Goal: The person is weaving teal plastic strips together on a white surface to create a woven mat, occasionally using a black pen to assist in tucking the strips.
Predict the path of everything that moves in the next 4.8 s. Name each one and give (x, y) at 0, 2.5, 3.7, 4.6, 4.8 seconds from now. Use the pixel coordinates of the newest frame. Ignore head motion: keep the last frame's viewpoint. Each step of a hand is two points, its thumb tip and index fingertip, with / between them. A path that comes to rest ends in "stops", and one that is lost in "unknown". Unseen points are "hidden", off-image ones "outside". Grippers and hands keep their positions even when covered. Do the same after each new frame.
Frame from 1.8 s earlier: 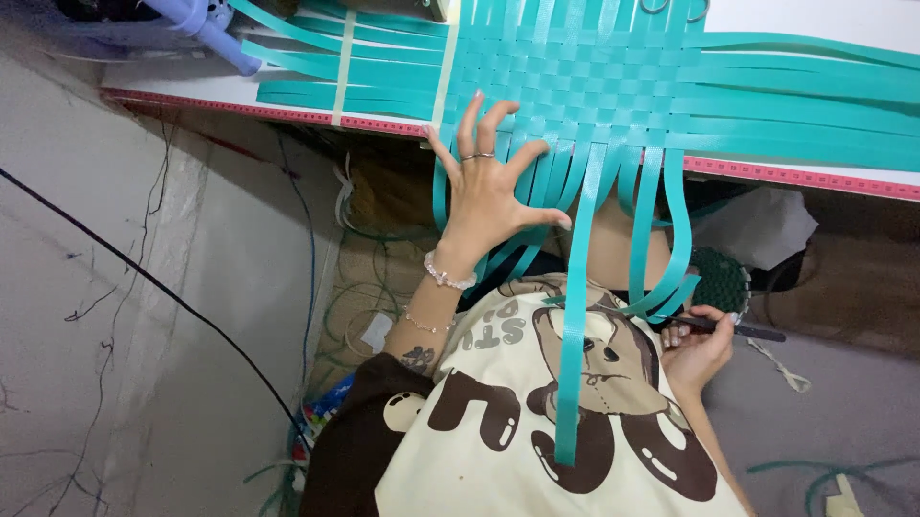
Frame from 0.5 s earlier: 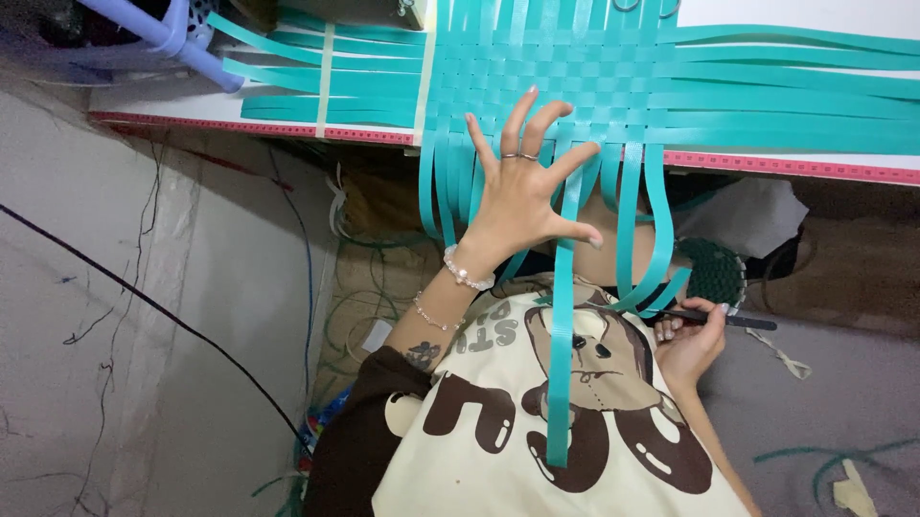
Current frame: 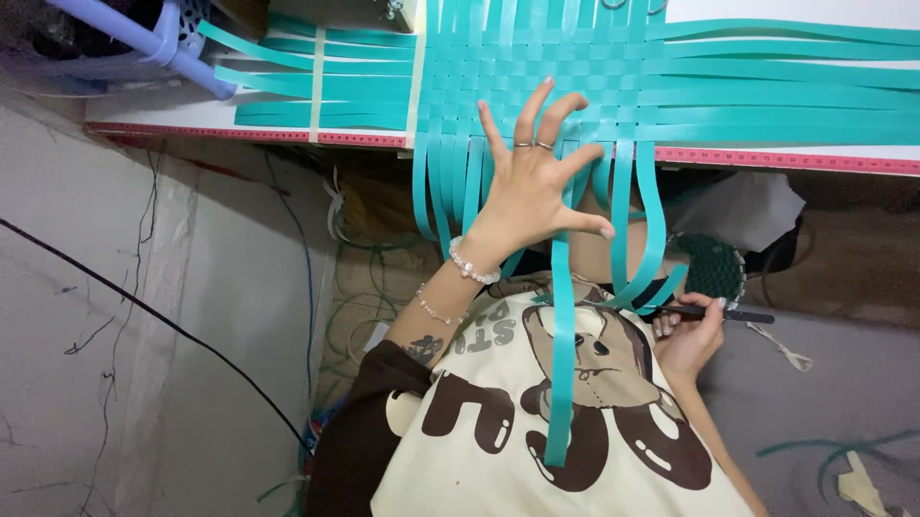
black tweezers: (719, 313) outside stops
left hand: (622, 236)/(600, 164) (444, 179)/(405, 135) (489, 203)/(458, 135) (529, 211)/(503, 144) (541, 220)/(521, 133)

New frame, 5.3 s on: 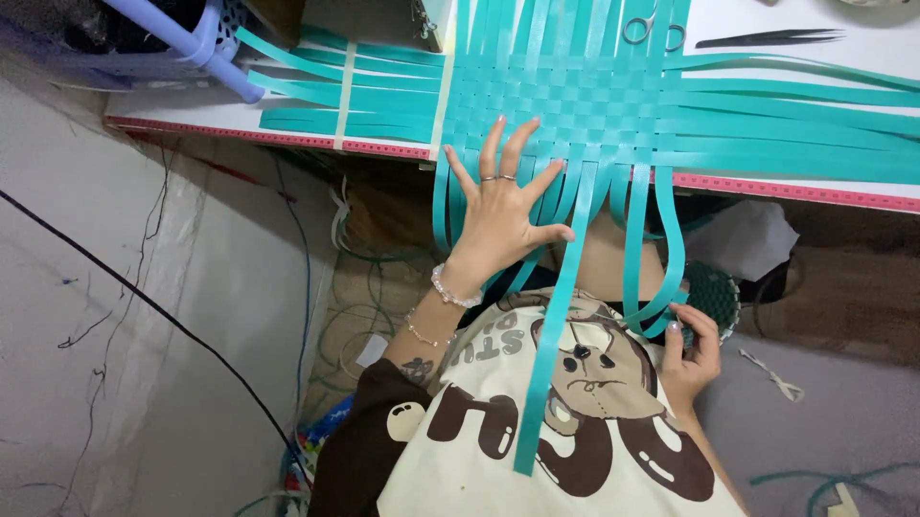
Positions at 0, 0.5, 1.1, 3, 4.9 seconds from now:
left hand: (583, 241)/(564, 165) (605, 251)/(595, 166) (630, 256)/(624, 175) (698, 142)/(708, 67) (682, 141)/(694, 75)
right hand: (672, 322)/(678, 314) (675, 321)/(680, 315) (677, 321)/(680, 315) (761, 137)/(752, 138) unknown

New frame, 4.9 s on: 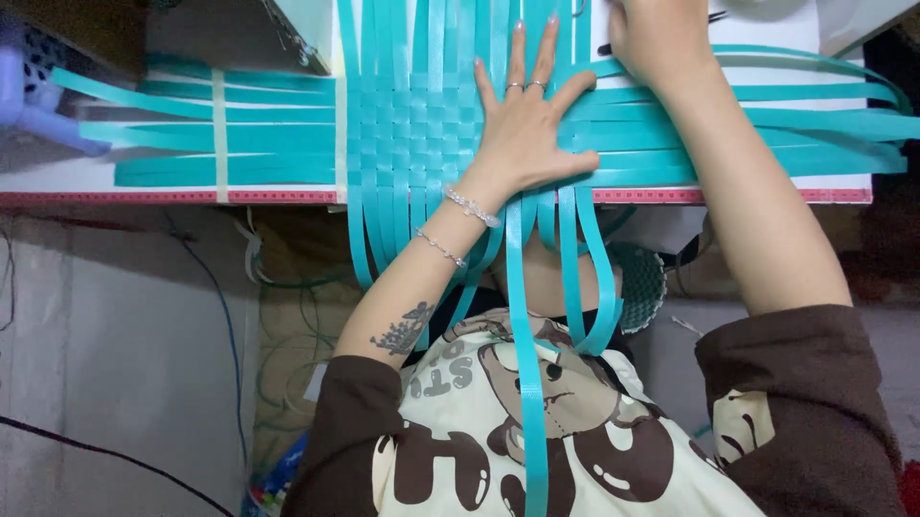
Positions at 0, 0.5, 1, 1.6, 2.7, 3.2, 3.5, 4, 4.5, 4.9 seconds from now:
left hand: (597, 160)/(600, 91) (592, 150)/(591, 87) (581, 126)/(583, 91) (615, 178)/(606, 70) (609, 206)/(585, 80) (596, 207)/(586, 79) (615, 198)/(597, 73) (610, 200)/(597, 84) stops

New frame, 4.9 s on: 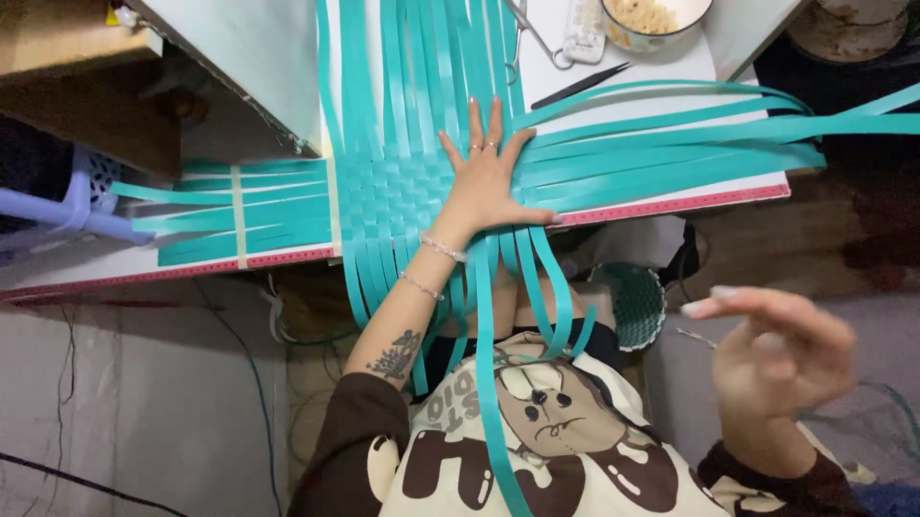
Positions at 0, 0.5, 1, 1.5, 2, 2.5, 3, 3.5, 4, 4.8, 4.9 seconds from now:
left hand: (559, 222)/(536, 131) (554, 220)/(537, 128) (565, 210)/(533, 131) (558, 219)/(533, 135) (556, 225)/(531, 131) (543, 220)/(522, 134) (541, 231)/(518, 142) (545, 228)/(521, 144) (550, 227)/(523, 143) (554, 227)/(501, 133) (555, 227)/(502, 133)
right hand: (773, 336)/(767, 309) (746, 285)/(746, 273) (540, 173)/(528, 154) (540, 186)/(527, 164) (547, 206)/(518, 164) (534, 221)/(519, 164) (525, 223)/(512, 167) (592, 246)/(587, 208) (641, 314)/(620, 247) (638, 186)/(585, 182) (633, 188)/(587, 180)

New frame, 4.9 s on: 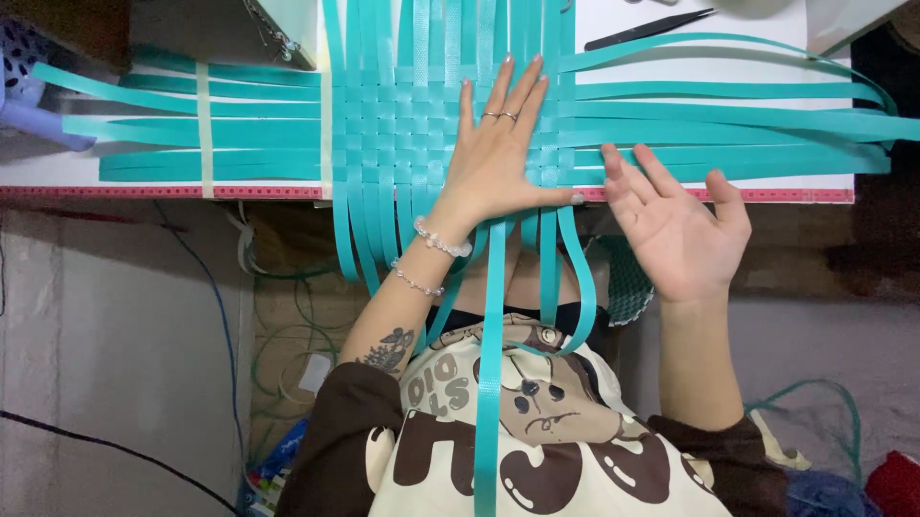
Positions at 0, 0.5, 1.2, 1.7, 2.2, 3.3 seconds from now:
left hand: (588, 199)/(548, 73) (590, 199)/(550, 77) (585, 199)/(548, 75) (587, 202)/(525, 63) (585, 200)/(526, 66) (582, 201)/(529, 72)
right hand: (708, 171)/(639, 148) (673, 186)/(637, 154) (749, 183)/(710, 151) (811, 184)/(787, 146) outside (594, 120)/(582, 122)

